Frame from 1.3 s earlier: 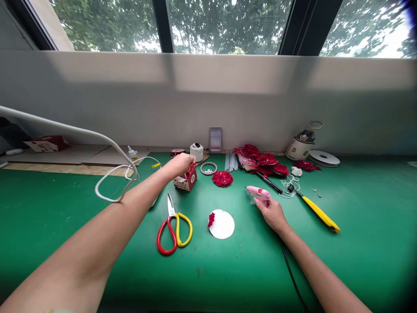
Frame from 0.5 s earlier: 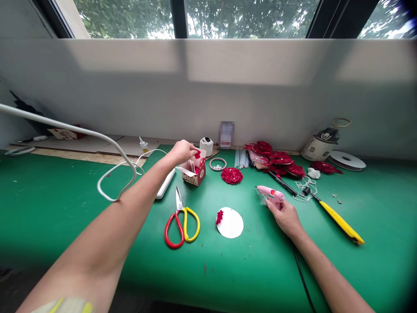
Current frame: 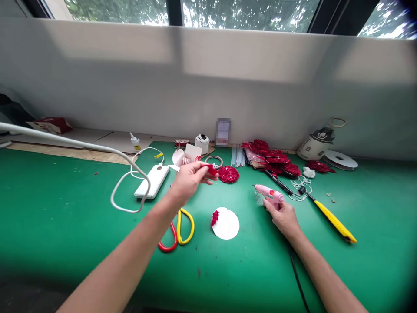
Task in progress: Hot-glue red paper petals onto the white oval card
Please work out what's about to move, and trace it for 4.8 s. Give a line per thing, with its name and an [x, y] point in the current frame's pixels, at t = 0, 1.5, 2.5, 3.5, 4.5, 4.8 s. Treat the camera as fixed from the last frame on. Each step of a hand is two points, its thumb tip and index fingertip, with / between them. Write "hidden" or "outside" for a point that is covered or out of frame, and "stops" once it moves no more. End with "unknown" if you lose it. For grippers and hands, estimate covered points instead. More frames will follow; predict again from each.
pink hot glue gun: [270, 194] [259, 191] [264, 199] [247, 204] stops
red paper petal: [211, 171] [233, 195] [234, 197] [221, 189] stops
left hand: [209, 165]/[213, 166] [236, 192]/[231, 200] [236, 192]/[238, 202] [222, 186]/[226, 190] [224, 186]/[228, 192] [224, 187]/[227, 193]
right hand: [265, 200]/[265, 202] [244, 197]/[246, 197] [248, 203]/[250, 196] [241, 210]/[242, 213] stops

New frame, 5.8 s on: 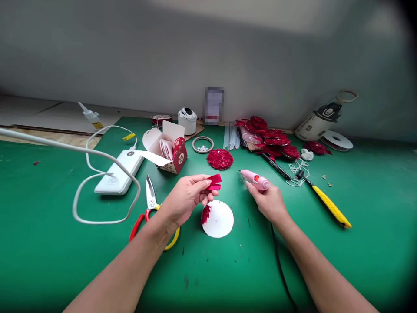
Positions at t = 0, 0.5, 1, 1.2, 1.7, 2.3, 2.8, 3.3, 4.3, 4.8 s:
red paper petal: [214, 183] [218, 189] [219, 190] [217, 191] [219, 188] [218, 188] [219, 190] [222, 190] stops
left hand: [216, 181]/[218, 185] [219, 187]/[223, 191] [220, 188]/[224, 194] [219, 187]/[225, 193] [220, 184]/[222, 191] [220, 183]/[222, 192] [224, 185]/[227, 193] [226, 189]/[229, 199] [227, 189]/[226, 199] [226, 190]/[225, 191]
right hand: [247, 183]/[248, 185] [269, 203]/[269, 197] [224, 187]/[224, 193] [223, 186]/[224, 193] [227, 185]/[224, 191] [223, 192]/[225, 198] [227, 193]/[227, 199] [227, 191]/[230, 197] [226, 189]/[230, 195] [229, 188]/[231, 193]

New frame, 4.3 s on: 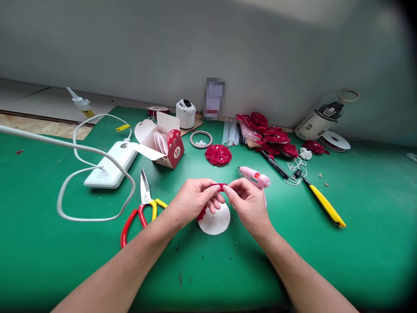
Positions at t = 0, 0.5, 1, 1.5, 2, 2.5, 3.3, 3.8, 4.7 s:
red paper petal: [220, 187] [222, 185] [222, 185] [222, 185] [222, 185] [221, 188] [220, 198] [220, 201] [221, 197]
left hand: [225, 187]/[224, 197] [224, 187]/[222, 188] [223, 185]/[219, 188] [223, 188]/[220, 189] [223, 186]/[221, 189] [219, 192]/[221, 195] [215, 202]/[218, 208] [219, 202]/[222, 209] [218, 197]/[219, 203]
right hand: [225, 187]/[228, 193] [227, 185]/[230, 190] [223, 188]/[227, 190] [224, 189]/[227, 191] [224, 191]/[225, 191] [227, 195]/[219, 198] [225, 200]/[221, 205] stops

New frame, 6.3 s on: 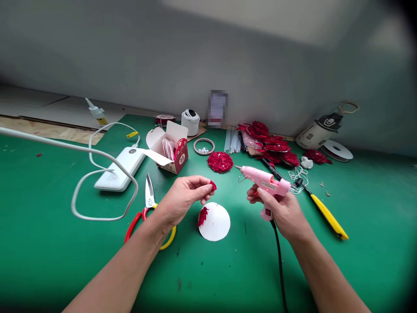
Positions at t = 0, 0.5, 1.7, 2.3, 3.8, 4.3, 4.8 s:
pink hot glue gun: [266, 183] [253, 196] [254, 203] [254, 207] [262, 192] [262, 196] [263, 198]
red paper petal: [213, 186] [209, 183] [212, 186] [212, 185] [214, 189] [216, 194] [214, 191]
left hand: [217, 187]/[215, 189] [213, 183]/[212, 184] [214, 186]/[213, 187] [214, 187]/[213, 188] [217, 189]/[215, 190] [221, 196]/[217, 196] [221, 192]/[215, 193]
right hand: [257, 189]/[251, 190] [247, 209]/[235, 201] [247, 216]/[244, 216] [246, 219]/[251, 225] [257, 198]/[251, 189] [256, 203]/[256, 197] [252, 238]/[247, 232]

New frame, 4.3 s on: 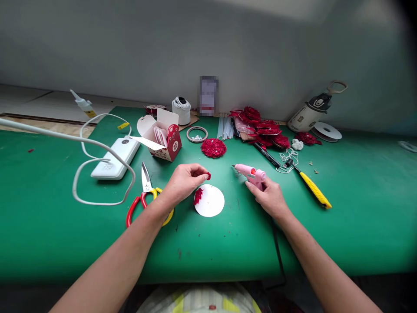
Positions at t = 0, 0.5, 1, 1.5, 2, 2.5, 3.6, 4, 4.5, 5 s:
red paper petal: [208, 176] [206, 172] [204, 172] [208, 177] [207, 187] [203, 188] [201, 204] [199, 202] [198, 204] [206, 185]
left hand: [212, 176]/[209, 178] [212, 172]/[207, 174] [209, 172]/[206, 173] [213, 175]/[209, 177] [207, 187]/[207, 190] [202, 187]/[202, 189] [200, 203]/[202, 205] [196, 201]/[199, 206] [196, 203]/[198, 208] [206, 184]/[207, 187]
right hand: [247, 182]/[248, 178] [241, 210]/[237, 205] [213, 214]/[213, 194] [213, 207]/[213, 194] [218, 191]/[215, 194] [215, 193]/[213, 193] [218, 185]/[216, 185] [217, 191]/[216, 191] [215, 212]/[211, 211] [215, 213]/[212, 211]

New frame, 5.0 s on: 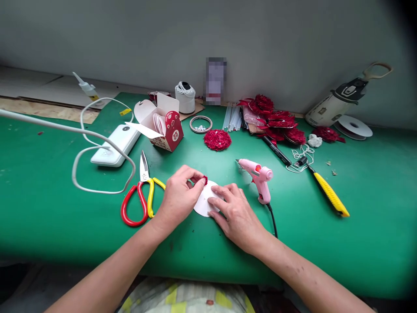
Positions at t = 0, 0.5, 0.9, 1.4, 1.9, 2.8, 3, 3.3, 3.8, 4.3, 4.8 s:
pink hot glue gun: [257, 173] [257, 173] [257, 173] [257, 173] [257, 173] [237, 190] [232, 194] [231, 194] [229, 195] stops
right hand: [212, 210]/[209, 207] [214, 209]/[208, 203] [214, 210]/[208, 199] [212, 205]/[207, 185] [242, 209]/[235, 203] [239, 202]/[231, 202] [232, 206]/[232, 211] [231, 206]/[230, 210] [229, 206]/[228, 210] [229, 205]/[221, 200] [228, 204]/[221, 201]

